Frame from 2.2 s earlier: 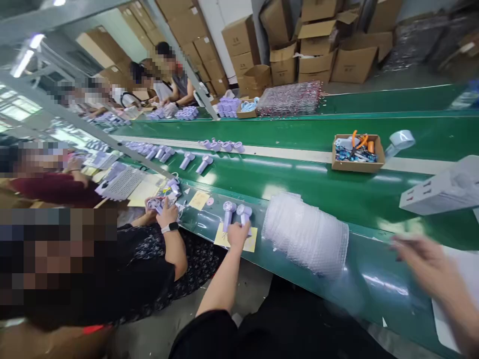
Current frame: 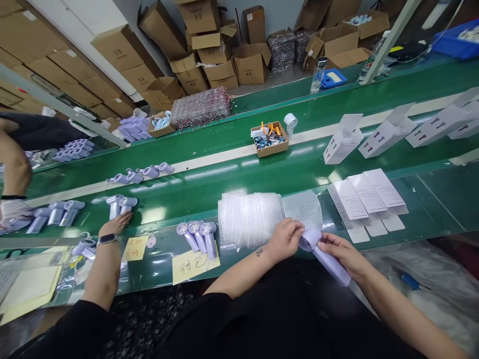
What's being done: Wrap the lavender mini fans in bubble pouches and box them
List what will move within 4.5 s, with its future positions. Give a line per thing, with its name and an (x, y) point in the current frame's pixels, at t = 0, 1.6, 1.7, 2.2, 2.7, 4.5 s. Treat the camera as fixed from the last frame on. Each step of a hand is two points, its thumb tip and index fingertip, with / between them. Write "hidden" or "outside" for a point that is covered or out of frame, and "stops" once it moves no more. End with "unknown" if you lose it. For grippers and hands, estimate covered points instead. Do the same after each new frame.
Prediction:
lavender mini fan: (324, 254) (342, 228) (335, 226) (297, 221) (308, 208) hidden
clear bubble pouch: (302, 212) (340, 227) (334, 225) (295, 221) (306, 209) hidden
white fan box: (348, 206) (348, 206) (348, 206) (341, 201) hidden (355, 141)
left hand: (299, 231)/(301, 232) (330, 221)/(315, 203) (341, 249)/(322, 206) (277, 216)/(271, 218) (287, 205)/(282, 210) (220, 242)/(218, 248)
right hand: (319, 244)/(312, 236) (364, 229)/(360, 238) (351, 231)/(347, 242) (339, 215)/(336, 219) unknown

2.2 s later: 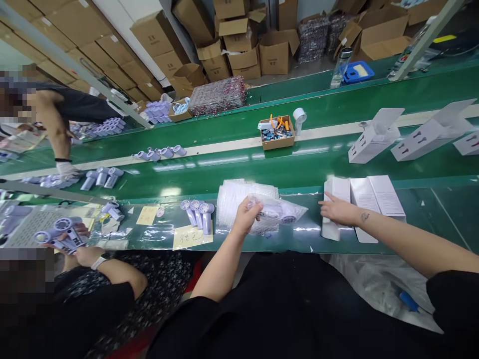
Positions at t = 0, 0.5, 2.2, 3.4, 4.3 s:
lavender mini fan: (280, 211) (290, 200) hidden hidden hidden
lavender mini fan: (207, 215) (207, 215) (212, 214) (304, 239) (328, 233)
clear bubble pouch: (278, 211) (289, 201) hidden hidden hidden
clear bubble pouch: hidden hidden hidden (287, 200) (289, 212)
white fan box: (336, 202) hidden (368, 143) stops
left hand: (262, 204)/(258, 205) (271, 194)/(266, 198) (212, 220)/(210, 224) (284, 215)/(286, 215) (314, 220)/(314, 217)

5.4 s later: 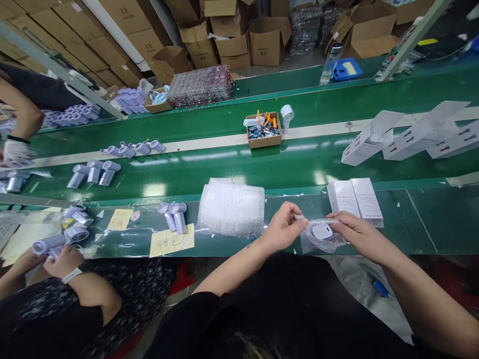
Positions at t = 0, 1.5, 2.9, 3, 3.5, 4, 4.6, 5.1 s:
lavender mini fan: (322, 234) (304, 217) hidden hidden hidden hidden hidden hidden
lavender mini fan: (178, 215) (178, 215) (189, 213) (216, 209) (288, 236) (274, 249) (308, 244) (322, 249)
clear bubble pouch: (322, 235) (301, 214) hidden hidden hidden hidden hidden hidden
clear bubble pouch: hidden hidden hidden hidden (248, 211) (265, 212) (300, 199) (296, 224)
white fan box: (344, 200) (291, 204) (359, 145) stops
left hand: (309, 227)/(301, 213) (294, 219)/(293, 217) (196, 220)/(200, 226) (220, 222)/(224, 225) (245, 232)/(245, 234) (256, 222)/(258, 224) (289, 233)/(292, 235) (306, 228)/(304, 231)
right hand: (328, 224)/(330, 234) (299, 232)/(299, 209) (276, 203)/(278, 202) (254, 209)/(254, 209) (287, 237)/(288, 229) (271, 243)/(271, 233) (302, 232)/(307, 227) (318, 232)/(323, 239)

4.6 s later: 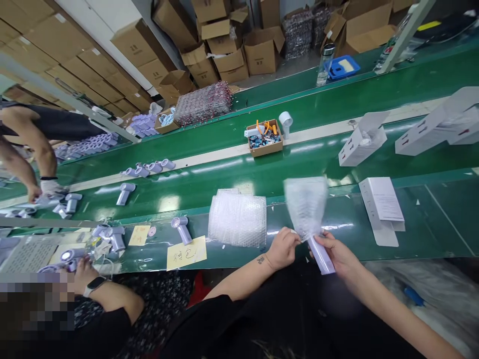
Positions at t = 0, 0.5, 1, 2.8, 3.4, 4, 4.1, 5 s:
lavender mini fan: (319, 251) (340, 255) (405, 238) (293, 267) (320, 257) (322, 248) (317, 244) (293, 245)
clear bubble pouch: (306, 204) (305, 230) (355, 241) (299, 232) (299, 230) (300, 226) (301, 225) (293, 233)
white fan box: (382, 205) (382, 205) (382, 205) (300, 210) (292, 217) (288, 219) (287, 221) (290, 230)
left hand: (298, 241)/(302, 243) (315, 234)/(313, 238) (332, 222)/(328, 225) (271, 236)/(273, 228) (303, 239)/(305, 229) (294, 246)/(289, 229) (296, 253)/(288, 232) (293, 239)/(290, 236)
right hand: (311, 239)/(317, 233) (329, 238)/(335, 245) (381, 236)/(372, 236) (306, 242)/(302, 216) (302, 243)/(297, 222) (301, 244)/(290, 229) (301, 245)/(291, 232) (298, 248)/(290, 226)

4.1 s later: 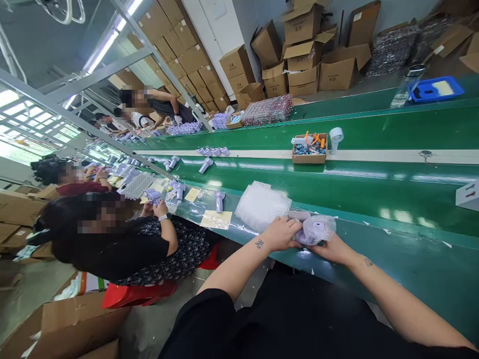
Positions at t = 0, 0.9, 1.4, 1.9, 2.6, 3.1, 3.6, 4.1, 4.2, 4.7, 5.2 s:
lavender mini fan: (316, 230) (304, 233) hidden hidden hidden hidden hidden hidden hidden hidden hidden
lavender mini fan: (219, 200) (219, 200) (219, 200) (219, 200) (220, 199) (309, 227) (318, 263) (304, 254) (304, 260) (307, 267) (309, 247)
clear bubble pouch: (316, 230) (304, 233) hidden hidden hidden hidden hidden hidden hidden hidden hidden
clear bubble pouch: hidden hidden hidden hidden hidden (283, 219) (283, 219) (289, 218) (290, 218) (300, 220) (312, 248)
white fan box: (302, 220) (306, 232) (464, 176) stops
left hand: (301, 250)/(300, 230) (302, 236)/(300, 234) (259, 190)/(247, 185) (243, 200)/(238, 198) (225, 202)/(225, 206) (269, 242)/(272, 240) (277, 237)/(279, 238) (287, 226)/(289, 229) (288, 229)/(290, 232) (296, 246)/(299, 249) (301, 236)/(299, 240)

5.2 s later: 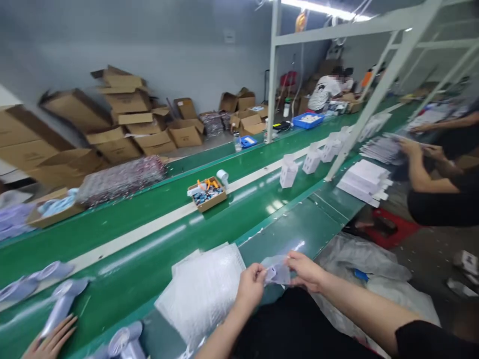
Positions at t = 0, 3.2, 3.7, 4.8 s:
lavender mini fan: (274, 271) (254, 303) outside (252, 190)
clear bubble pouch: (275, 270) (258, 305) outside (253, 191)
white fan box: hidden (274, 252) (272, 257) (245, 195)
stack of flat white boxes: (364, 182) (302, 226) (306, 224) (295, 238)
left hand: (264, 269)/(265, 275) (247, 270)/(247, 262) (149, 333)/(157, 319) (251, 194)/(249, 194)
right hand: (281, 261)/(286, 263) (286, 233)/(287, 212) (295, 261)/(281, 262) (253, 208)/(247, 200)

